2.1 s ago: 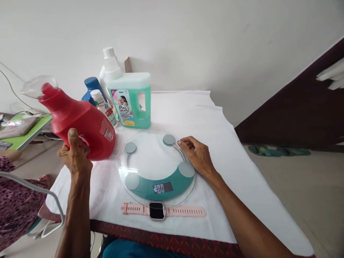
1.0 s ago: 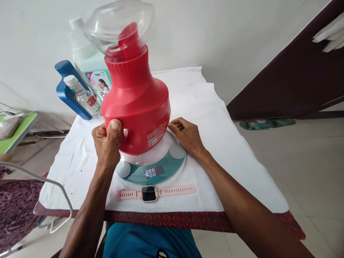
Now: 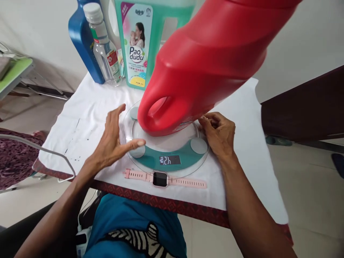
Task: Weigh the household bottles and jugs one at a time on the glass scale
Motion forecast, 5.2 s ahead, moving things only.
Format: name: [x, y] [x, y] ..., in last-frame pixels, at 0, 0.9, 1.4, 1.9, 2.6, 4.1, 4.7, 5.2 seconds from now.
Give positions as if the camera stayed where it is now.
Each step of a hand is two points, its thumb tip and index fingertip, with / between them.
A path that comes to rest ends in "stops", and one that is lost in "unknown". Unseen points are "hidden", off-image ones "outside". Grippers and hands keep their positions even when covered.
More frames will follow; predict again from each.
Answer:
red detergent jug: [199, 72] [199, 72] [199, 72] [199, 72] [199, 72] [179, 88] [185, 87] outside
left hand: [145, 144]/[129, 104] [136, 118]/[145, 113] [142, 121]/[147, 114] [146, 115]/[152, 112] [145, 119]/[151, 115] [132, 117]/[140, 114] [152, 105]/[148, 108] outside
right hand: [198, 115]/[198, 120] [197, 115]/[197, 121] [197, 115]/[197, 121] [197, 115]/[197, 121] [198, 117]/[197, 121] [213, 110]/[190, 51] [212, 120]/[191, 55] outside

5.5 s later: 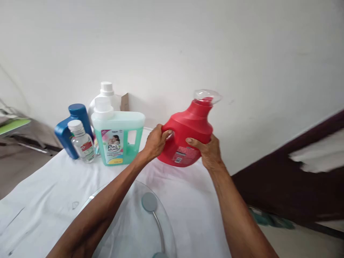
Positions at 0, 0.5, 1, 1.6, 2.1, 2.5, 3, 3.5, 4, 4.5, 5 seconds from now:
red detergent jug: [187, 136] [183, 134] [183, 131] [165, 134] stops
green detergent jug: [118, 136] [118, 136] [118, 136] [122, 139] [118, 138] [128, 151] [142, 212] [164, 200] [164, 200] [164, 200] [143, 224]
left hand: [170, 130]/[164, 135] [171, 126]/[167, 129] [172, 134]/[166, 126] [99, 178]/[105, 179] [92, 177]/[91, 188] [96, 179]/[95, 188] [97, 178]/[93, 189] [96, 180]/[96, 188] [96, 182]/[97, 186] stops
right hand: [185, 139]/[192, 129] [181, 133]/[189, 125] [181, 131]/[190, 125] [120, 132]/[130, 134] [107, 135]/[123, 142] [121, 171]/[142, 188] outside outside/[173, 223] outside outside outside

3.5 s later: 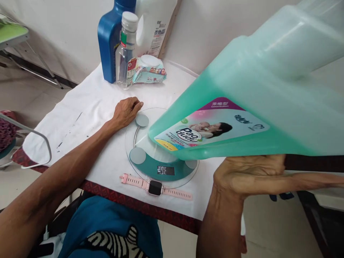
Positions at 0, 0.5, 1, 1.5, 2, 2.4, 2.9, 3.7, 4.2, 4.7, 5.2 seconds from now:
green detergent jug: [242, 111] [242, 111] [242, 111] [247, 114] [297, 97] outside [283, 93] [260, 86] stops
pack of wet wipes: [148, 70] [148, 70] [148, 70] [148, 70] [148, 70] [148, 70] [148, 70] [148, 70] [139, 74] [148, 84] [184, 93]
right hand: [313, 165]/[242, 128] [310, 164]/[240, 164] [289, 153]/[236, 162] [269, 143]/[226, 145] outside/[310, 143] outside [306, 83]/[302, 99] [235, 69]/[269, 52] [137, 83]/[140, 59] [141, 88]/[148, 74] [169, 101]/[189, 85]

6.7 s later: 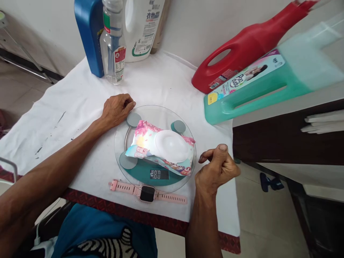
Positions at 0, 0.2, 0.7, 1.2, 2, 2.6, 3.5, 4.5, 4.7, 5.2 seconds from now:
pack of wet wipes: [162, 148] [162, 148] [162, 148] [159, 145] [250, 145] [209, 138] [201, 129] [217, 141] stops
right hand: [223, 144]/[202, 158] [210, 142]/[196, 158] [207, 146]/[200, 153] [154, 161]/[168, 125] [227, 150]/[250, 150] [202, 135]/[220, 138] [201, 129]/[217, 123] [128, 92]/[136, 75] [125, 90]/[133, 74] [96, 63]/[118, 48]

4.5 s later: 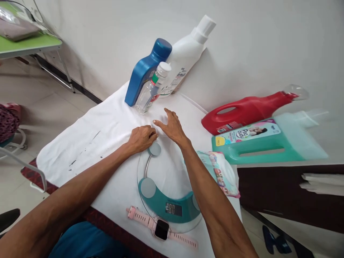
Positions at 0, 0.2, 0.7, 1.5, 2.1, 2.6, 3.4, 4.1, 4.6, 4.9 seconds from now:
clear bottle with white cap: [150, 91] [150, 91] [152, 90] [235, 160] [219, 175] [226, 176] stops
right hand: [153, 122]/[161, 109] [151, 119]/[158, 108] [137, 97]/[154, 89] [207, 162]/[223, 155] [191, 180]/[211, 162] [261, 206]/[226, 190] [244, 196]/[218, 193] [225, 187]/[210, 193] [217, 184]/[207, 193] [214, 183]/[205, 192]

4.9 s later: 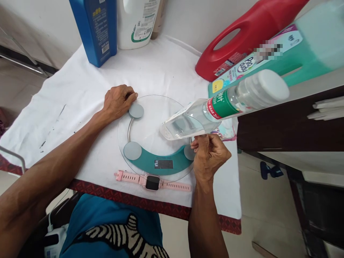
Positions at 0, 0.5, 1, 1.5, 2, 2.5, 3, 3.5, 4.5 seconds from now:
right hand: [202, 130]/[195, 142] [198, 131]/[193, 142] [196, 132]/[192, 142] [195, 132]/[192, 142] [195, 132]/[193, 144] [194, 132]/[192, 144] [194, 132]/[192, 144] [196, 133]/[194, 144] [184, 138]/[201, 108]

